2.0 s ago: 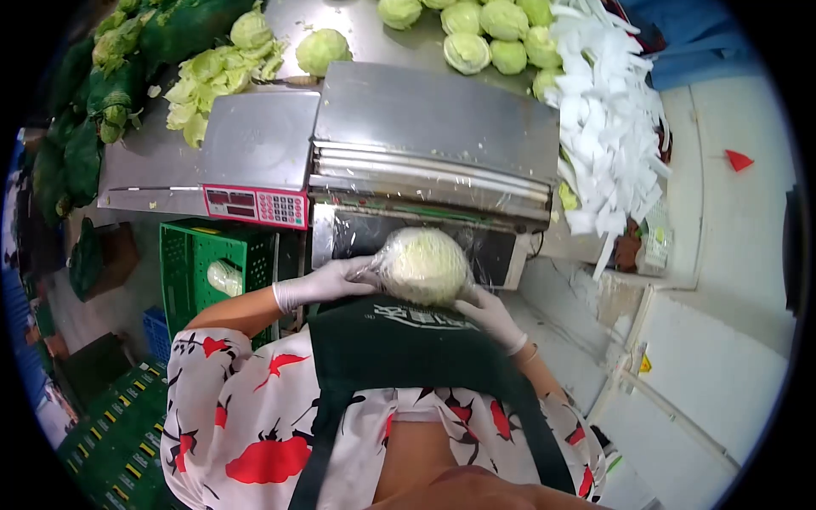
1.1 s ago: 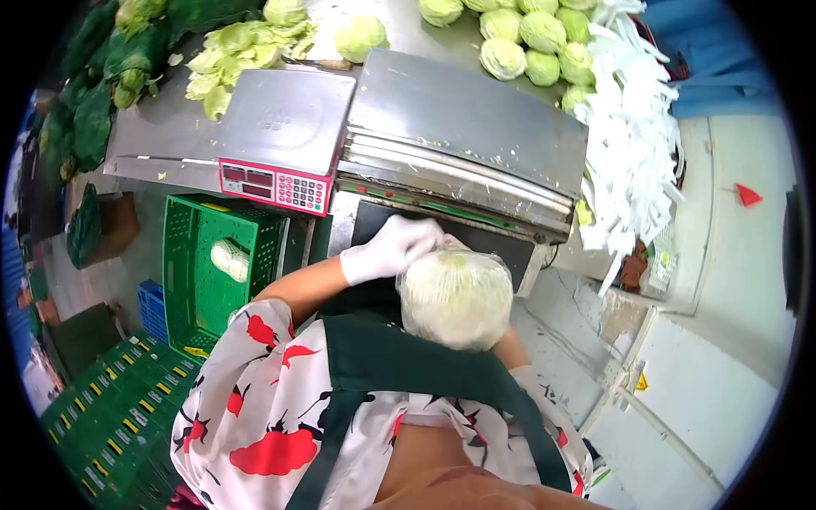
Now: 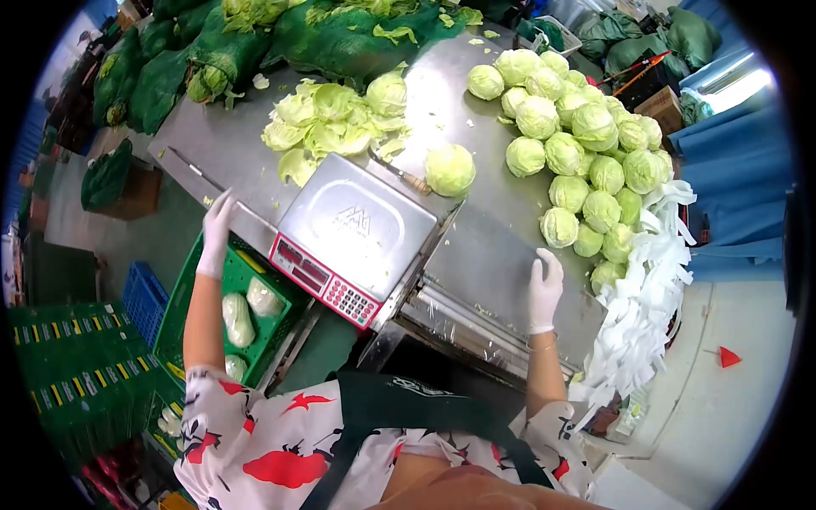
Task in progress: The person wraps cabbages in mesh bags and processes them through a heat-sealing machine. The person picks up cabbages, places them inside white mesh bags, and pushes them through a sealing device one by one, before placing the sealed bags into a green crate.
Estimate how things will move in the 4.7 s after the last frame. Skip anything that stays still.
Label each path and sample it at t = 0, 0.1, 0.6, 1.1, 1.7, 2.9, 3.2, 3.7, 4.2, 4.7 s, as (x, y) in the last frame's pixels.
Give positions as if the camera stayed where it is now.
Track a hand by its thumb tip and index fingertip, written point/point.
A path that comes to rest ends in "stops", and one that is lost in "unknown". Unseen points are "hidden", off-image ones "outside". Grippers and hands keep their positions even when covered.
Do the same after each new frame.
small pale green cabbage: (386, 94) (386, 94) (416, 97) (436, 105) (403, 188) (373, 230) stops
white foam mesh sleeve: hidden hidden hidden hidden hidden (633, 276) (532, 309) (500, 329) (479, 315) (528, 308)
white foam mesh sleeve: hidden hidden hidden hidden hidden hidden (554, 301) (516, 332) (633, 262) (623, 259)
left hand: (229, 198)/(232, 190) (291, 139)/(297, 138) (419, 101)/(410, 81) (445, 117)/(424, 84) (403, 222)/(364, 161) (481, 312)/(492, 271) (534, 357)/(544, 331) (531, 328)/(525, 323) (511, 313)/(510, 311) (480, 325)/(490, 296)
right hand: (538, 263)/(541, 253) (529, 251)/(533, 241) (525, 244)/(524, 236) (526, 244)/(525, 237) (525, 243)/(525, 237) (639, 282)/(640, 284) (555, 359)/(567, 345) (560, 303)/(560, 296) (639, 296)/(656, 281) (480, 307)/(483, 284)

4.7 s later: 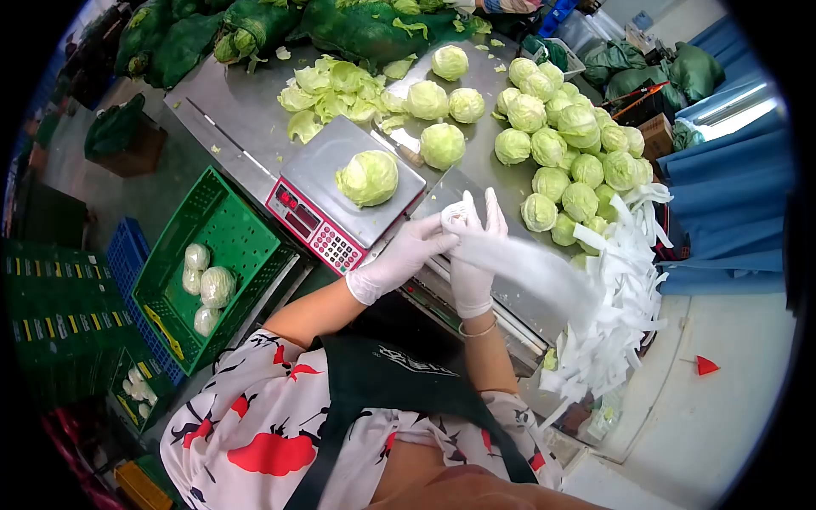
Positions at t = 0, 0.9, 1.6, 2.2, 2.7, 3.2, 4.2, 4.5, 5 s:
small pale green cabbage: (369, 177) (369, 177) (416, 214) (511, 272) (505, 272) (507, 272) (419, 356) (404, 370) (420, 377)
white foam mesh sleeve: (504, 252) (387, 216) (413, 219) (513, 263) (510, 264) (507, 262) (416, 356) (402, 370) (418, 376)
left hand: (458, 238)/(468, 221) (335, 196)/(337, 196) (398, 180)/(423, 183) (508, 259)/(517, 234) (419, 260)/(428, 236) (489, 284)/(527, 229) (379, 328)/(387, 321) (385, 373)/(385, 369) (470, 334)/(488, 319)
right hand: (459, 226)/(462, 204) (420, 203)/(422, 203) (468, 197)/(452, 196) (511, 281)/(539, 271) (513, 337)/(523, 334) (515, 293)/(553, 253) (468, 391)/(457, 401) (406, 381)/(402, 380) (445, 339)/(447, 335)

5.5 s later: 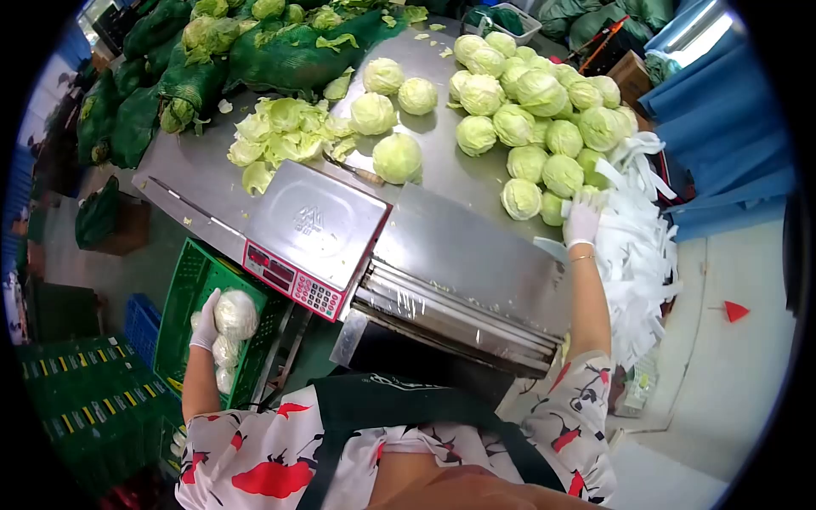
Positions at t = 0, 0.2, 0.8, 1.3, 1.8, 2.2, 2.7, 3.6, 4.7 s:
small pale green cabbage: (236, 314) (225, 280) stops
pale green cabbage: (372, 113) (372, 113) (379, 112) (366, 105) (308, 149) (288, 190) (298, 227) (261, 206) (262, 191)
wooden-handled knife: (353, 170) (353, 170) (353, 170) (353, 170) (353, 170) (353, 170) (353, 170) (345, 163) (261, 195)
white foam mesh sleeve: (236, 314) (225, 280) stops
white foam mesh sleeve: (587, 212) (594, 200) (646, 224) (595, 295) (467, 312) (435, 345) (547, 254) (509, 172) (509, 172)
left hand: (218, 286)/(231, 288) (227, 229)/(221, 223) (384, 100)/(368, 111) (343, 94)/(364, 97) (272, 147)/(308, 133) (270, 194)/(283, 175) (315, 253)/(267, 213) (269, 225)/(239, 194) (282, 207)/(248, 189)
right hand: (576, 206)/(580, 196) (573, 200)/(576, 194) (692, 223)/(705, 226) (605, 218)/(603, 209) (436, 239)/(429, 234) (383, 271)/(380, 269) (559, 196)/(551, 191) (354, 165)/(357, 165) (267, 197)/(273, 173)

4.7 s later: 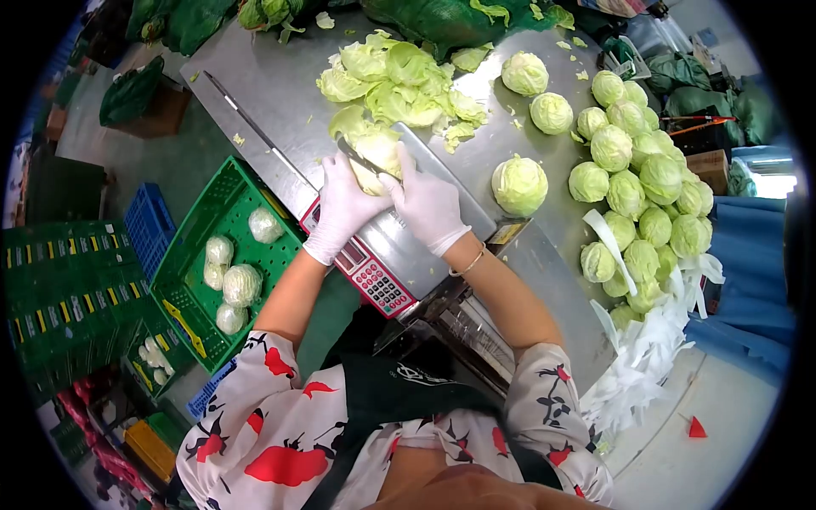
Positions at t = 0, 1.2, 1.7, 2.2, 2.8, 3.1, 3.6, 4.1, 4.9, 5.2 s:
pale green cabbage: (376, 162) (369, 190) (360, 174) (355, 172) (385, 177) (396, 152) (405, 147) (454, 137) stops
pale green cabbage: (519, 185) (519, 185) (519, 185) (519, 185) (519, 185) (519, 185) (519, 185) (519, 185) (524, 183) (513, 167)
wooden-handled knife: (376, 170) (411, 152) (412, 156) (497, 92) (427, 147) (435, 126) (423, 157) (510, 83) (548, 194) (551, 168)
left hand: (396, 193)/(354, 150) (373, 230)/(339, 167) (326, 195)/(350, 168) (316, 185)/(360, 167) (388, 213)/(354, 172) (407, 180)/(370, 130) (418, 174)/(395, 131) (457, 143)/(441, 107) (529, 175)/(522, 160) (501, 183)/(502, 117)
right hand: (387, 177)/(402, 148) (388, 139)/(398, 134) (382, 130)/(398, 152) (491, 55)/(495, 73) (410, 160)/(414, 161) (433, 144)/(446, 128) (420, 148)/(434, 129) (492, 68)/(502, 66) (550, 167)/(534, 180) (551, 134)/(531, 145)

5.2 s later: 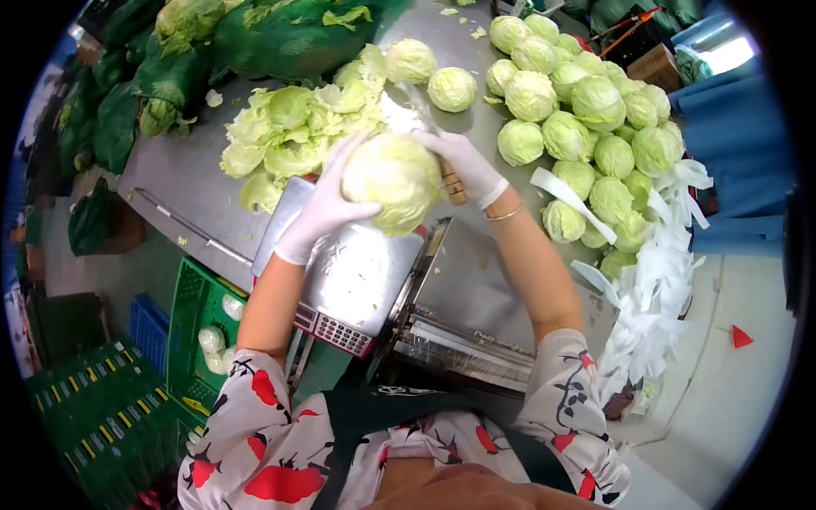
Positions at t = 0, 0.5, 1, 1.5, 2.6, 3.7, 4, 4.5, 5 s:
pale green cabbage: (391, 182) (279, 223) (277, 226) (274, 243) (287, 252) (275, 240) (269, 251) (262, 249) (229, 242)
wooden-handled knife: (441, 159) (307, 210) (287, 222) (352, 90) (354, 129) (321, 189) (294, 208) (302, 176) (322, 117)
left hand: (382, 207)/(362, 135) (302, 237)/(255, 213) (312, 241)/(259, 204) (276, 250)/(255, 217) (297, 264)/(260, 235) (260, 253)/(266, 245) (262, 260)/(251, 243) (284, 272)/(233, 238) (215, 259)/(224, 230)
right hand: (418, 127)/(409, 146) (311, 216)/(317, 189) (294, 229)/(304, 188) (330, 71)/(342, 56) (337, 125)/(353, 118) (313, 194)/(314, 182) (268, 212)/(289, 193) (281, 184)/(292, 184) (293, 122)/(304, 125)

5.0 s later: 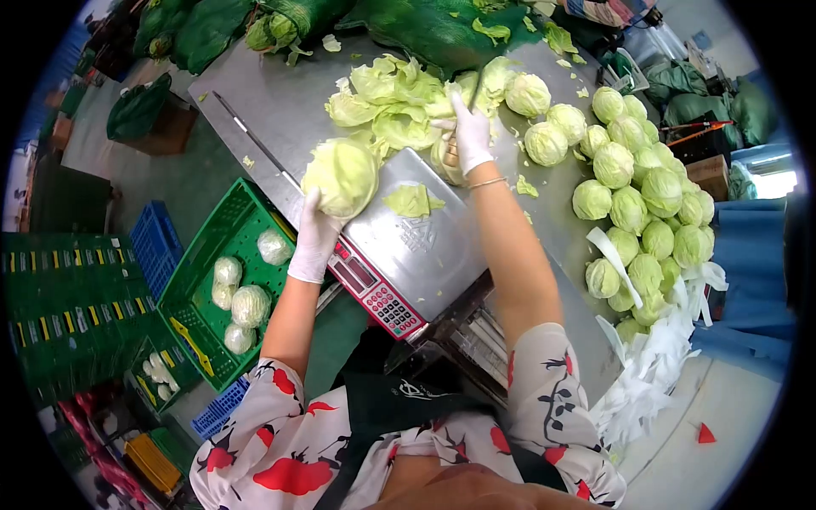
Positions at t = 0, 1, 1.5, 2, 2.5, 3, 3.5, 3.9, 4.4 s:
pale green cabbage: (342, 177) (366, 196) (386, 166) (384, 154) (306, 167) (364, 198) (512, 197) (505, 202) (505, 202)
wooden-handled knife: (469, 110) (409, 183) (402, 167) (405, 153) (417, 200) (403, 155) (571, 167) (587, 223) (575, 235)
left hand: (323, 186)/(331, 165) (365, 231)/(328, 189) (399, 200)/(359, 138) (404, 184)/(358, 136) (269, 181)/(309, 162) (329, 206)/(354, 178) (511, 225)/(523, 164) (546, 181)/(538, 152) (564, 136)/(539, 141)
right hand: (447, 101)/(446, 108) (380, 179)/(384, 176) (407, 179)/(421, 146) (408, 157)/(423, 131) (395, 199)/(402, 195) (375, 131)/(387, 124) (558, 156)/(553, 162) (583, 210)/(574, 212) (571, 226)/(570, 224)

